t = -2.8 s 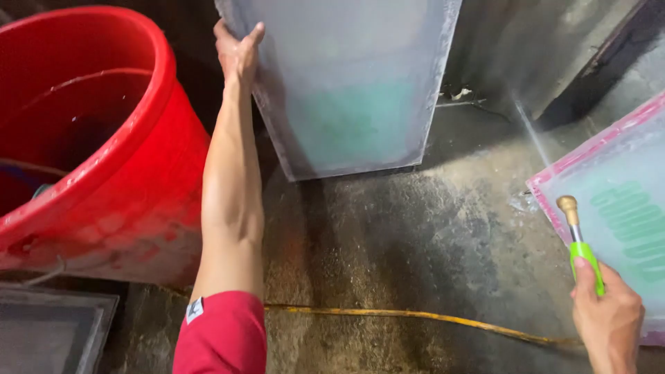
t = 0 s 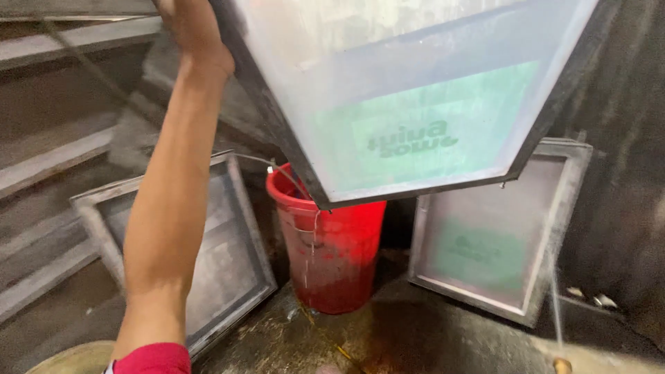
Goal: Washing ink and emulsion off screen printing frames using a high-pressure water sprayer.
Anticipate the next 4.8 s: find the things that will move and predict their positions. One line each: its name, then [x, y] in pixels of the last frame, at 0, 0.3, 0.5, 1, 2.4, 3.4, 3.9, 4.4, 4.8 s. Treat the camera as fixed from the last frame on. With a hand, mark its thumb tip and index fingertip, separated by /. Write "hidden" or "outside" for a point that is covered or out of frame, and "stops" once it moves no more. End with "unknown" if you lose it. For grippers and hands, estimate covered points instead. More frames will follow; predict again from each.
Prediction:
gray-framed printing screen with green stencil: [410, 88] [515, 155] [532, 204] [493, 224] [440, 244] stops
green spray wand with brass nozzle and yellow hose: hidden hidden outside outside [457, 319] [514, 373] outside [494, 372] [469, 359]
left hand: outside [363, 53]/[342, 79] [429, 118]/[409, 138] [454, 186]/[455, 190] [409, 277]/[406, 281] [383, 314]/[379, 315] [388, 318]/[385, 319] stops

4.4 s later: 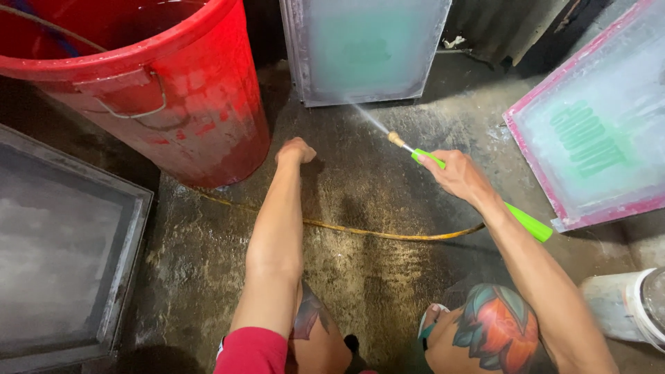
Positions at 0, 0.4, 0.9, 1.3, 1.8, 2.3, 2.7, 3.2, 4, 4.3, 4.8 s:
green spray wand with brass nozzle and yellow hose: [426, 158] [408, 161] [403, 160] [401, 162] [396, 163] [393, 148] [402, 111] [414, 47] [553, 44] [518, 81] [479, 127]
left hand: [305, 154]/[300, 151] [307, 150]/[302, 152] [304, 151]/[300, 152] [305, 150]/[301, 150] [306, 150]/[298, 149] [304, 150]/[296, 149] [305, 150]/[299, 152] [307, 153]/[300, 151] [313, 151]/[305, 148] [313, 151]/[305, 148] [317, 147]/[310, 149]
right hand: [424, 160]/[425, 168] [405, 161]/[408, 170] [400, 161]/[400, 169] [397, 163]/[399, 171] [391, 163]/[393, 170] [389, 150]/[392, 154] [394, 114]/[399, 115] [399, 45]/[420, 69] [552, 33]/[549, 82] [516, 72]/[524, 111] [479, 127]/[478, 143]

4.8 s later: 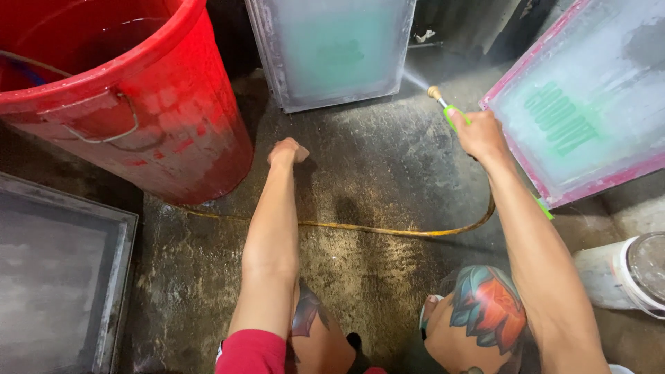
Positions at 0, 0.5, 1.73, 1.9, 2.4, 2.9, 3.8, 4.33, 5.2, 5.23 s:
green spray wand with brass nozzle and yellow hose: [455, 116] [446, 115] [424, 100] [417, 100] [406, 97] [385, 123] [409, 144] [466, 109] [435, 151] [440, 146]
left hand: [299, 151]/[293, 154] [302, 150]/[296, 153] [307, 149]/[299, 152] [307, 149]/[300, 152] [303, 150]/[296, 152] [303, 150]/[299, 153] [313, 149]/[306, 151] [340, 137]/[329, 140] [337, 121]/[341, 128] [342, 127]/[342, 133]
right hand: [454, 116]/[456, 132] [441, 120]/[443, 133] [421, 98]/[430, 116] [410, 97]/[417, 113] [399, 98]/[408, 114] [380, 124]/[394, 139] [402, 151]/[414, 160] [462, 116]/[471, 138] [429, 160]/[434, 167] [433, 157]/[438, 165]

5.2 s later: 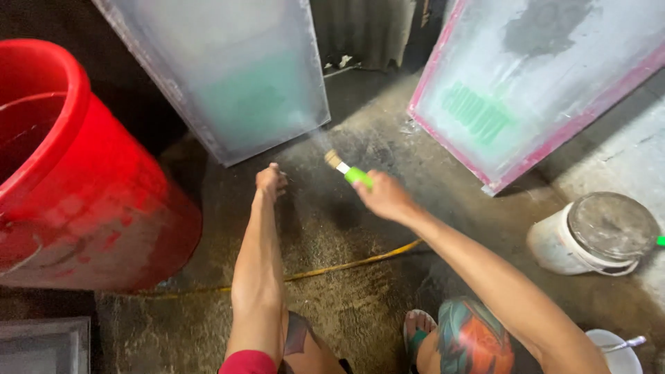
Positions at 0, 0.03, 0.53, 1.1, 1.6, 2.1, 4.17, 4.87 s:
gray-framed printing screen with green stencil: [229, 68] [229, 68] [229, 68] [217, 34] [226, 27] [283, 65] [225, 59] [235, 67]
green spray wand with brass nozzle and yellow hose: [359, 179] [364, 172] [381, 162] [340, 70] [434, 133] hidden [391, 196] [325, 116]
left hand: [274, 165]/[281, 170] [280, 169]/[283, 174] [192, 51]/[180, 42] outside outside [243, 33]/[247, 31] outside [262, 264]/[263, 261]
right hand: [355, 190]/[365, 193] [359, 185]/[368, 190] [373, 170]/[381, 176] [330, 78]/[342, 108] [425, 130]/[424, 139] unknown

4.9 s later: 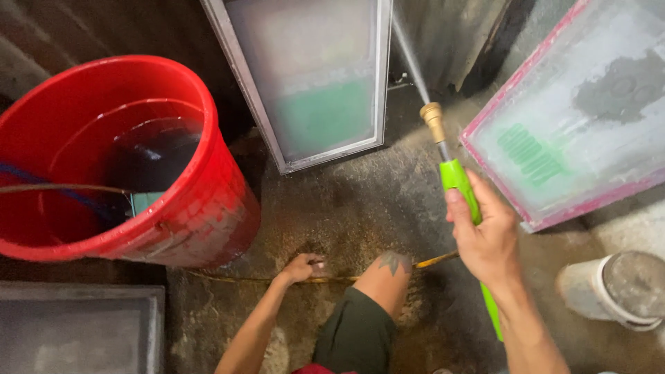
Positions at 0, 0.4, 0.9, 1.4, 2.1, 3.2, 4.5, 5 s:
green spray wand with brass nozzle and yellow hose: [457, 187] [450, 181] [407, 175] [388, 190] [371, 243] [376, 269] [384, 259] [400, 244]
left hand: [326, 265]/[323, 261] [265, 249]/[246, 242] [190, 229]/[159, 193] [171, 233]/[153, 192] [183, 224]/[156, 188] [184, 217]/[157, 184] [182, 222]/[156, 187] [174, 225]/[153, 184]
right hand: [455, 193]/[454, 169] [446, 188]/[441, 166] [405, 183]/[395, 165] [386, 197]/[375, 182] [371, 251]/[364, 230] [373, 274]/[378, 276] [382, 263]/[388, 267] [399, 248]/[401, 254]

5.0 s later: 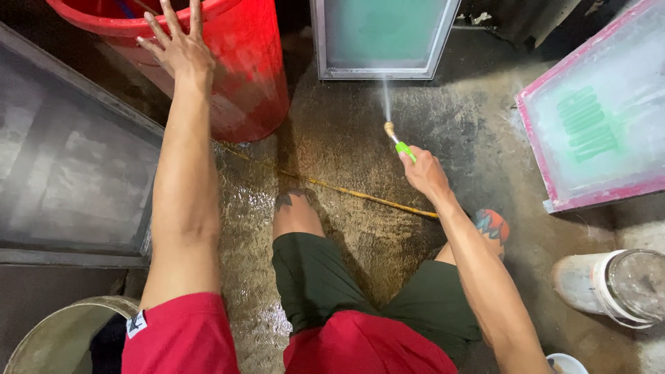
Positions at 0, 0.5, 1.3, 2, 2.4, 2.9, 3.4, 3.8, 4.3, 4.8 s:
green spray wand with brass nozzle and yellow hose: [405, 152] [423, 147] [413, 153] [406, 123] [401, 98] [398, 82] [390, 102] [391, 108] [383, 109] [406, 79]
right hand: [402, 154]/[402, 163] [420, 148]/[422, 159] [410, 154]/[405, 153] [400, 126]/[406, 136] [394, 98]/[400, 113] [389, 82]/[397, 100] [384, 101]/[400, 122] [384, 105]/[400, 127] [377, 112]/[388, 129] [398, 81]/[400, 82]

